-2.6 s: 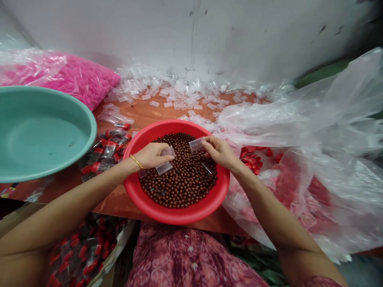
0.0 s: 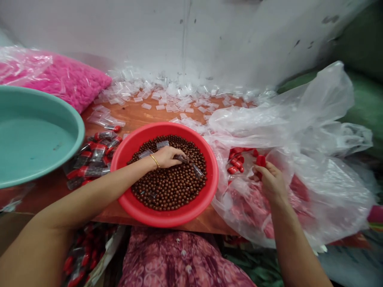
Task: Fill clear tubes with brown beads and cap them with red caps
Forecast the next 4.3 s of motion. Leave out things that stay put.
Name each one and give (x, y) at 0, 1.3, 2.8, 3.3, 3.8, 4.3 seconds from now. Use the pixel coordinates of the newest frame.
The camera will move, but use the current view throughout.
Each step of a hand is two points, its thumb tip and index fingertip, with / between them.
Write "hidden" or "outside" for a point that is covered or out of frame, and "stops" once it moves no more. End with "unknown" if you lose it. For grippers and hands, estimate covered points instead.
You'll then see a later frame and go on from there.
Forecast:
clear plastic tube: (161, 163) (161, 163) (161, 163) (159, 160) (167, 151) hidden
red cap: (260, 161) (190, 154) hidden hidden hidden hidden
left hand: (181, 162)/(186, 161) (198, 169)/(189, 166) unknown
right hand: (253, 166)/(254, 163) (194, 162)/(184, 155) (231, 171)/(234, 165) (234, 167)/(235, 165) (239, 160)/(239, 162) (247, 165)/(247, 161)

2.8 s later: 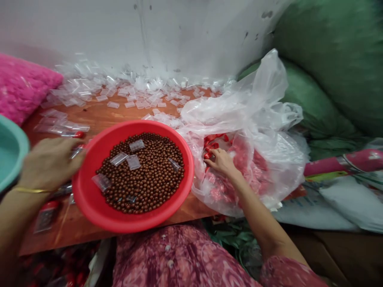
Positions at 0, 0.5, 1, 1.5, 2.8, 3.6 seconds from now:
clear plastic tube: (133, 163) (134, 162) (141, 151) hidden (153, 155) (151, 154)
red cap: hidden hidden hidden (225, 151) hidden (156, 147)
right hand: (208, 158)/(210, 153) (210, 154)/(211, 152) (213, 148)/(214, 149) (219, 151)/(219, 147) unknown

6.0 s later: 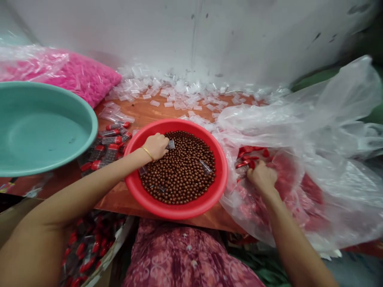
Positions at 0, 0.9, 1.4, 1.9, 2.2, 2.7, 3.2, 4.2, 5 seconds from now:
clear plastic tube: (170, 144) (179, 145) (186, 145) (188, 151) (191, 154) (187, 159) (192, 167) hidden hidden
clear plastic tube: (156, 152) (156, 152) (156, 152) (156, 152) (156, 152) (156, 152) (156, 152) (156, 152) (168, 150)
red cap: hidden (254, 168) (258, 158) (213, 145) (196, 149) (194, 156) (201, 166) hidden hidden
left hand: (167, 150)/(165, 145) (189, 151)/(187, 150) (193, 153)/(191, 147) (195, 161)/(191, 155) (197, 163)/(196, 158) (188, 166)/(186, 164) (193, 175)/(190, 173) (123, 135)/(114, 136) (168, 154)/(166, 153)
right hand: (251, 169)/(257, 166) (253, 170)/(253, 172) (251, 163)/(248, 161) (214, 148)/(207, 154) (200, 152)/(191, 146) (194, 164)/(190, 151) (208, 139)/(190, 149) (243, 158)/(247, 166) (247, 166)/(247, 164)

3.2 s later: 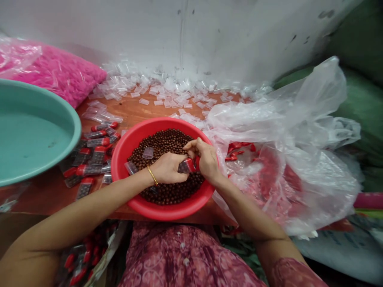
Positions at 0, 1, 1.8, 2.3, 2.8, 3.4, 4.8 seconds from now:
clear plastic tube: (148, 153) (148, 153) (160, 150) (180, 145) (175, 143) (177, 148) (180, 157)
red cap: hidden hidden hidden hidden (245, 156) (204, 144) (185, 152)
left hand: (186, 174)/(183, 172) (110, 137)/(100, 138) (160, 154)/(157, 153) (179, 151)/(184, 146) (184, 149)/(180, 148) (187, 152)/(181, 153) (188, 163)/(183, 161)
right hand: (198, 137)/(181, 148) (233, 154)/(237, 161) (236, 161)/(236, 159) (237, 160)/(233, 158) (246, 147)/(238, 150) (206, 144)/(202, 148) (190, 154)/(179, 146)

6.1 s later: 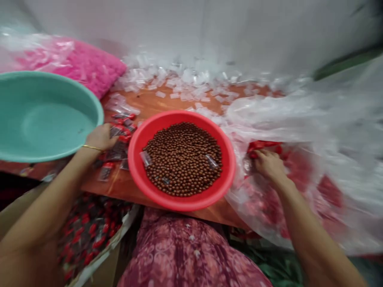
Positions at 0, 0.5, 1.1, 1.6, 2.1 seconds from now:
clear plastic tube: (145, 159) (149, 162) (187, 149) (197, 144) (193, 148)
red cap: hidden hidden (256, 154) (223, 137) (200, 144)
left hand: (118, 134)/(112, 131) (146, 161)/(146, 162) (185, 152)/(187, 152) (205, 155)/(200, 149) (200, 157)/(198, 154)
right hand: (256, 157)/(251, 153) (253, 158)/(257, 159) (254, 153)/(252, 154) (224, 141)/(213, 134) (201, 150)/(194, 141)

